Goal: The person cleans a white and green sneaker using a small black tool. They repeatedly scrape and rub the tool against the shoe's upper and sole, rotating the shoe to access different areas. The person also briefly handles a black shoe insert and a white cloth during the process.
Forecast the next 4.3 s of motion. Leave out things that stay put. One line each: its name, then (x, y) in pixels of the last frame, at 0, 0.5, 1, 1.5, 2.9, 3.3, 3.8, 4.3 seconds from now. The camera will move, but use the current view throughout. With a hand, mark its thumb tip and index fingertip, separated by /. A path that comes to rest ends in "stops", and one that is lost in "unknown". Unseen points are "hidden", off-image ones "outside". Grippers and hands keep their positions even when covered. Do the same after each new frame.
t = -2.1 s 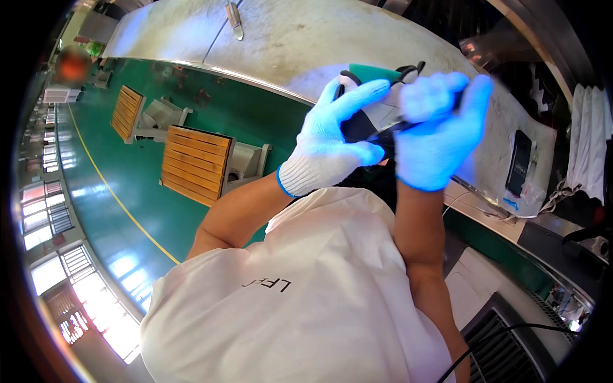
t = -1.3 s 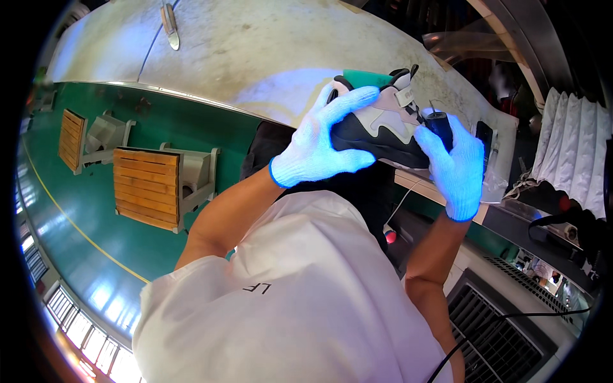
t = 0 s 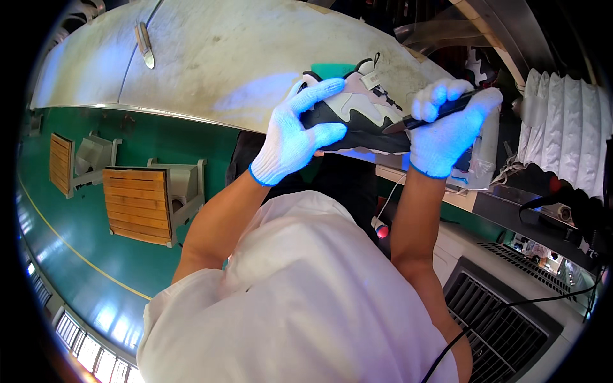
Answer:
white and black sneaker with green last: (364, 107) (349, 109) (349, 105) (357, 108) (347, 96) (369, 116) (373, 122) (406, 135)
black-handled scraper tool: (441, 109) (407, 84) (396, 90) (431, 98) (421, 158) (418, 159) (402, 130) (408, 127)
left hand: (341, 131)/(338, 85) (337, 129)/(336, 89) (352, 139)/(333, 65) (348, 141)/(337, 62) (387, 156)/(394, 120) (381, 169)/(403, 140) (377, 165)/(400, 137) (359, 166)/(412, 138)
right hand: (502, 98)/(453, 97) (449, 62)/(401, 93) (431, 54)/(390, 84) (469, 78)/(427, 98) (446, 134)/(431, 145) (432, 128)/(417, 138) (391, 106)/(380, 115) (409, 86)/(392, 94)

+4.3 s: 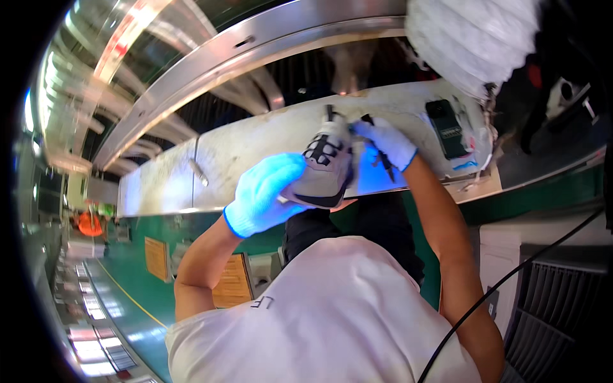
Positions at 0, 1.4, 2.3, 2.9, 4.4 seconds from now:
black-handled scraper tool: (379, 151) (356, 131) (350, 147) (389, 143) (395, 171)
left hand: (314, 199)/(310, 163) (322, 190)/(306, 129) (323, 184)/(317, 132) (324, 186)/(320, 137) (331, 200)/(316, 143)
right hand: (352, 122)/(355, 135) (371, 89)/(350, 108) (375, 93)/(363, 121) (364, 142)/(365, 125) (390, 143)/(383, 156)

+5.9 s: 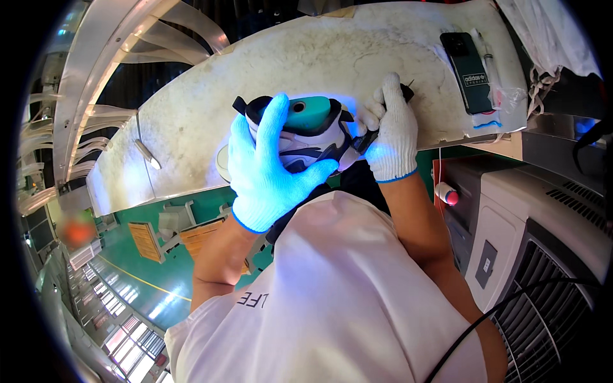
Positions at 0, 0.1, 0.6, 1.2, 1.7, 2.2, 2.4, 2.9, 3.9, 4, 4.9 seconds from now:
white and black sneaker with green last: (299, 136) (298, 138) (296, 142) (294, 140) (292, 142) (291, 140) (291, 138) (296, 143) (301, 186) (300, 187) (289, 164)
black-handled scraper tool: (375, 127) (375, 127) (370, 123) (374, 131) (372, 129) (374, 130) (373, 128) (374, 125) (350, 124) (337, 125) (356, 106)
left hand: (322, 165)/(281, 96) (324, 167)/(283, 99) (322, 162)/(276, 115) (314, 159)/(272, 110) (316, 159)/(278, 108) (316, 162)/(275, 102) (316, 161)/(275, 101) (320, 166)/(285, 111) (300, 198)/(287, 191) (299, 200)/(290, 192) (319, 177)/(282, 145)
right hand: (392, 72)/(384, 103) (386, 72)/(382, 104) (381, 60)/(374, 89) (397, 64)/(385, 97) (392, 70)/(382, 104) (397, 72)/(387, 110) (394, 73)/(385, 109) (378, 71)/(371, 98) (320, 100)/(319, 111) (303, 112)/(307, 116) (333, 69)/(337, 83)

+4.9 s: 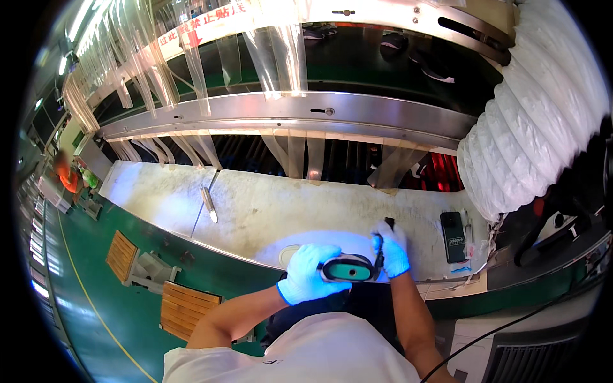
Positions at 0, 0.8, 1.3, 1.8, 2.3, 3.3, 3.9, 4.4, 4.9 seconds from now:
white and black sneaker with green last: (335, 266) (346, 227) (344, 222) (344, 222) (344, 250) outside hidden hidden hidden
black-handled scraper tool: (382, 249) (386, 255) (378, 258) (389, 263) (415, 252) stops
white sneaker upper with green last: hidden hidden hidden hidden hidden hidden hidden (375, 179) (331, 234)
left hand: (348, 282)/(339, 252) (340, 257)/(338, 211) (338, 241)/(332, 206) (336, 241)/(331, 208) (331, 269)/(334, 235) (306, 243)/(296, 229) (308, 242)/(299, 233) (309, 237)/(300, 214) (333, 260)/(316, 224)
right hand: (374, 224)/(373, 234) (379, 233)/(379, 239) (362, 249)/(368, 249) (374, 256)/(382, 254) (353, 254)/(361, 230) (381, 7)/outside (410, 163)/(417, 150) (393, 176)/(392, 172) (401, 70)/(424, 52)

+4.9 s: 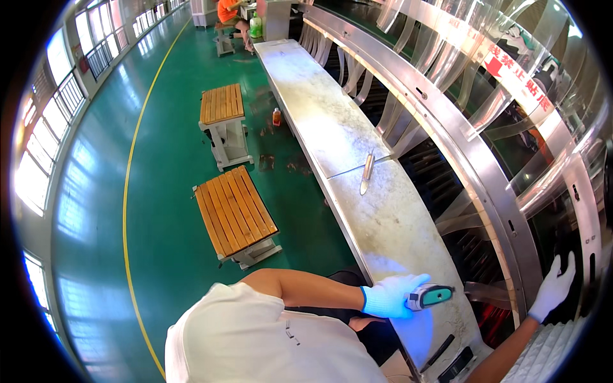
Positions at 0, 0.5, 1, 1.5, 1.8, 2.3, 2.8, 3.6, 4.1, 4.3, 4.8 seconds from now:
white sneaker upper with green last: (427, 296) (418, 288) (397, 290) (445, 306) (443, 329) (431, 337) (429, 337) (430, 332) (433, 332) (438, 332) (434, 323)
black shoe sole: hidden hidden (423, 330) (427, 346) (417, 358) (407, 360) (406, 360) (404, 364) (408, 354) (415, 349) (413, 334)
left hand: (410, 312)/(425, 279) (402, 308)/(410, 275) (352, 317)/(374, 301) (425, 319)/(448, 305) (426, 343)/(440, 332) (399, 365)/(408, 349) (404, 366)/(400, 351) (400, 350)/(418, 344) (403, 355)/(423, 336) (408, 345)/(422, 331) (417, 330)/(425, 317)
right hand: (556, 252)/(571, 254) (557, 255)/(560, 258) (391, 355)/(404, 353) (407, 360)/(421, 360) (423, 361)/(437, 353) (401, 364)/(421, 362) (402, 360)/(418, 365) (394, 350)/(433, 345) (402, 341)/(435, 339) (413, 337)/(445, 337) (404, 318)/(436, 323)

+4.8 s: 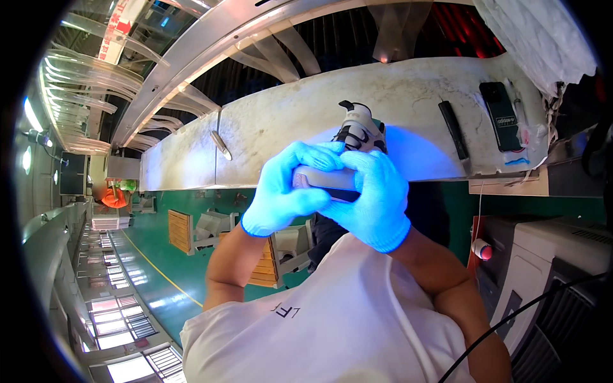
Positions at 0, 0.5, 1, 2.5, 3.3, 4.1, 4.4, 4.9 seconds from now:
white sneaker upper with green last: (347, 153) (347, 150) (342, 138) (334, 128) (324, 154) (312, 151) stops
black shoe sole: (340, 194) (347, 195) (337, 175) (327, 160) (316, 184) (316, 178) (324, 172) (313, 172)
left hand: (324, 193)/(329, 165) (332, 193)/(324, 162) (316, 175)/(313, 148) (312, 148)/(308, 119) (298, 196)/(296, 151) (296, 176)/(299, 136) (321, 182)/(307, 149) (327, 155)/(311, 146)
right hand: (313, 194)/(341, 155) (331, 205)/(362, 165) (323, 184)/(347, 145) (320, 173)/(340, 127) (328, 200)/(344, 156) (323, 187)/(332, 140) (314, 182)/(324, 134) (316, 184)/(321, 130)

